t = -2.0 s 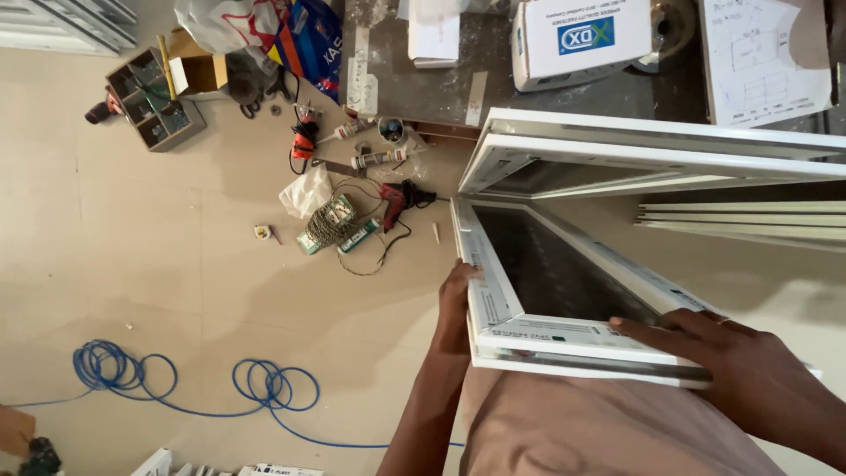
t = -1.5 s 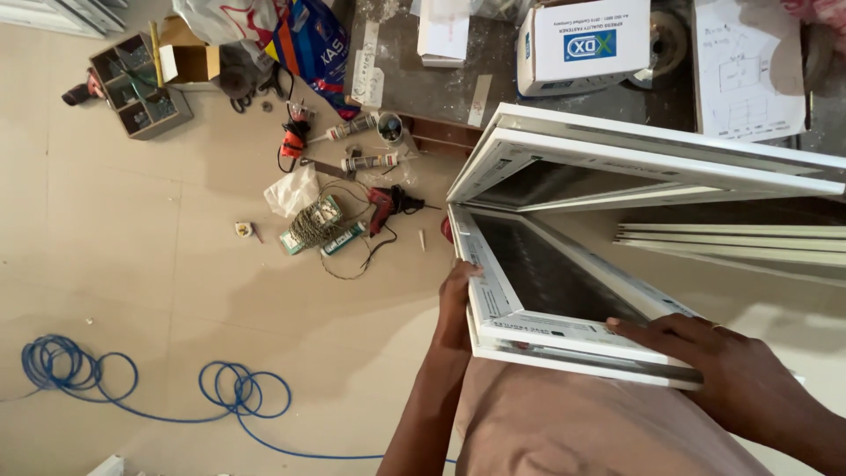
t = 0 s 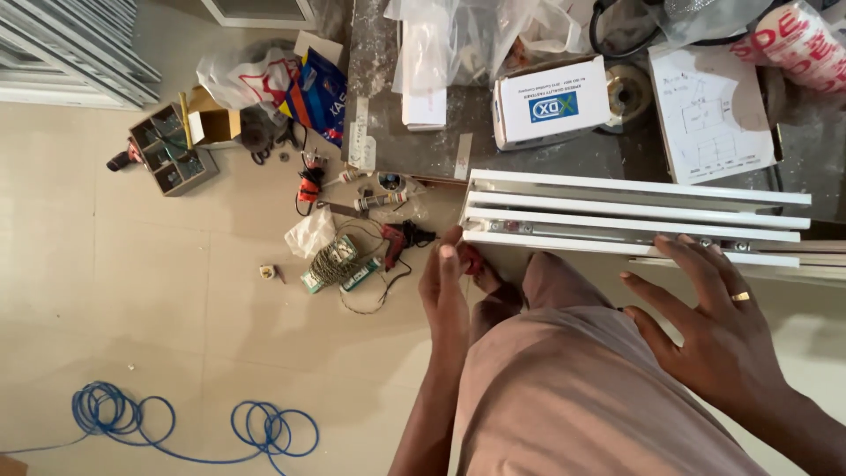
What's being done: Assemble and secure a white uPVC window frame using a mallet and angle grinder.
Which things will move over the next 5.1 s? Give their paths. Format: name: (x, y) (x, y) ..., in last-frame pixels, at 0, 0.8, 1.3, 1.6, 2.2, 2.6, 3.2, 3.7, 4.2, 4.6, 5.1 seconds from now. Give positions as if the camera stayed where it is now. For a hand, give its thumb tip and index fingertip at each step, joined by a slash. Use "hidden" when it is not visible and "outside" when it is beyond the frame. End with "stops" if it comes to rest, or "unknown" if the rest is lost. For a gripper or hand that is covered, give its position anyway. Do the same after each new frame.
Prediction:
white uPVC glazed window sash: (632, 246) (553, 285) (607, 311) (655, 345) (701, 372) (719, 351) (691, 345) (639, 356) (633, 373) (572, 364) (512, 385)
left hand: (445, 251)/(457, 231) (444, 280)/(466, 285) (503, 285)/(521, 288) (556, 317)/(571, 326) (623, 362)/(601, 339) (680, 367)/(643, 351) (708, 385)/(664, 364) (528, 344)/(521, 344) (521, 348)/(499, 342) (591, 432)/(547, 420) (616, 416)/(585, 407)
right hand: (631, 315)/(628, 276) (591, 376)/(563, 313) (695, 424)/(660, 348) (802, 404)/(744, 363) (681, 352)/(667, 327) (625, 374)/(614, 316) (639, 377)/(639, 329) (708, 411)/(687, 364) (725, 417)/(716, 380) (679, 373)/(658, 345) (602, 373)/(578, 344)

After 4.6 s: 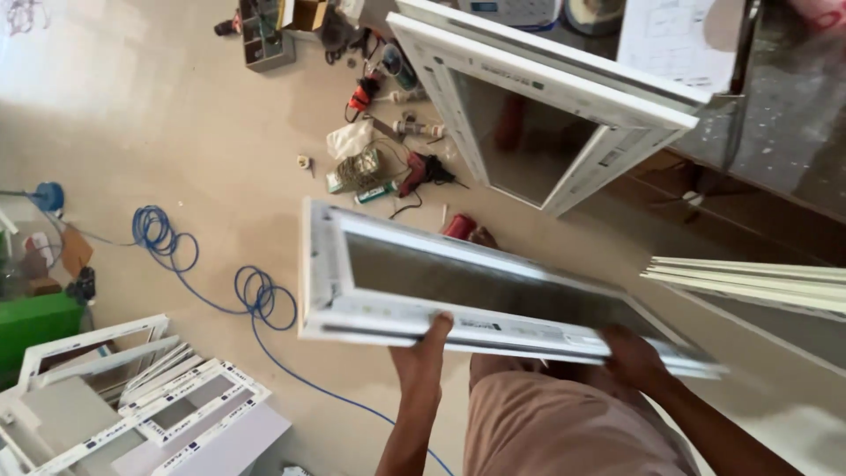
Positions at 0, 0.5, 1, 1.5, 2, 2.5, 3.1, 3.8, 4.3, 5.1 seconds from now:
white uPVC glazed window sash: (489, 291) (411, 266) (405, 254) (464, 255) (514, 263) (480, 231) (554, 253) (703, 310) (749, 314) outside
left hand: (448, 316)/(421, 298) (478, 313)/(461, 304) (486, 291)/(474, 288) (424, 278)/(438, 267) (417, 207)/(429, 216) (399, 189)/(417, 193) (457, 201)/(479, 207) (578, 252)/(587, 264) (612, 243)/(626, 258) (592, 188)/(590, 189)
right hand: (608, 362)/(600, 329) (511, 307)/(499, 270) (493, 295)/(492, 256) (544, 302)/(533, 264) (571, 314)/(577, 278) (532, 273)/(540, 230) (638, 319)/(650, 287) (805, 379)/(813, 347) (838, 395)/outside (835, 289)/outside

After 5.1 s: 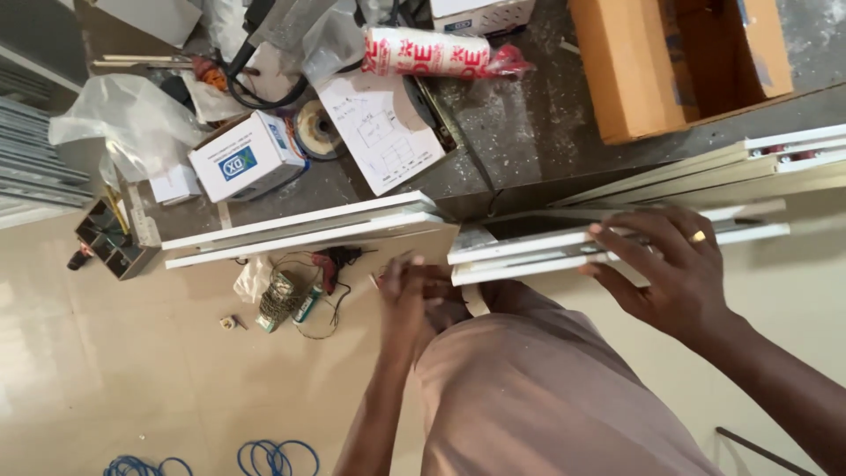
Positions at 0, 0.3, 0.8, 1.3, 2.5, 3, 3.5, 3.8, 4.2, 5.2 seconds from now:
white uPVC glazed window sash: (615, 245) (621, 224) (578, 222) (540, 208) (535, 186) (506, 182) stops
white uPVC glazed window sash: (301, 230) (301, 230) (301, 230) (298, 235) (289, 235) (283, 236) (291, 236) (287, 236) (293, 234) (297, 236)
black power cord: (472, 156) (472, 156) (472, 156) (472, 156) (472, 156) (470, 157) (490, 100) outside (450, 40) outside
red and white printed plastic roll: (436, 54) (436, 54) (436, 54) (436, 54) (436, 54) (436, 54) (422, 58) (405, 40) stops
left hand: (419, 262)/(424, 256) (377, 263)/(373, 248) (273, 267)/(215, 220) (234, 259)/(195, 234) (394, 237)/(385, 193) (388, 230)/(382, 186) (395, 228)/(385, 195) (396, 234)/(389, 192) (395, 228)/(385, 197) (397, 237)/(388, 200)
right hand: (586, 265)/(595, 234) (581, 239)/(592, 208) (532, 248)/(557, 201) (518, 231)/(544, 188) (498, 219)/(521, 171) (454, 169)/(464, 152) (468, 132)/(474, 91) outside (442, 41)/(483, 2) outside

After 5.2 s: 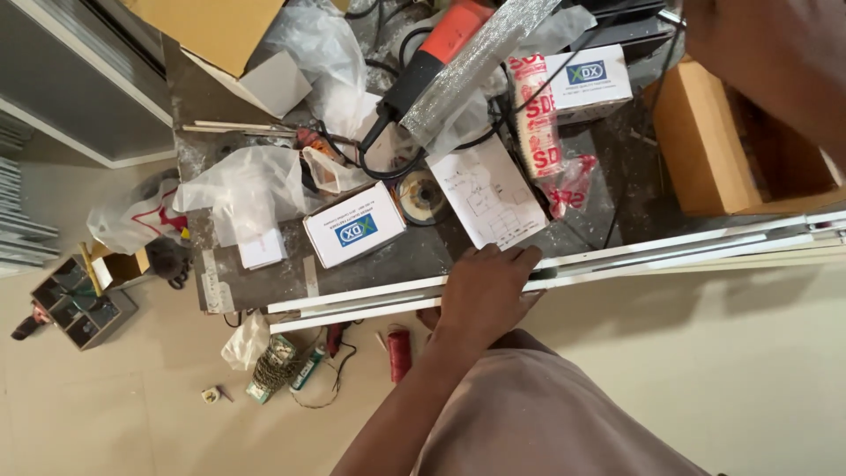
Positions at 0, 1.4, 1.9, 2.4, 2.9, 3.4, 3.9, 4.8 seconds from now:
white uPVC glazed window sash: (681, 249) (668, 252) (642, 274) (666, 254) (664, 248) (670, 253) (645, 252) (683, 243)
white uPVC glazed window sash: (403, 296) (405, 319) (417, 339) (402, 316) (398, 298) (398, 296) (396, 299) (407, 295)
black power cord: (668, 26) (638, 163) (590, 129) (531, 86) (533, 94) stops
left hand: (540, 295)/(529, 261) (535, 308)/(537, 270) (541, 341)/(548, 307) (537, 309)/(534, 269) (543, 292)/(534, 251) (551, 291)/(534, 254) (549, 289)/(535, 253) (571, 304)/(566, 239)
right hand: (694, 12)/(708, 19) (638, 159)/(633, 138) unknown

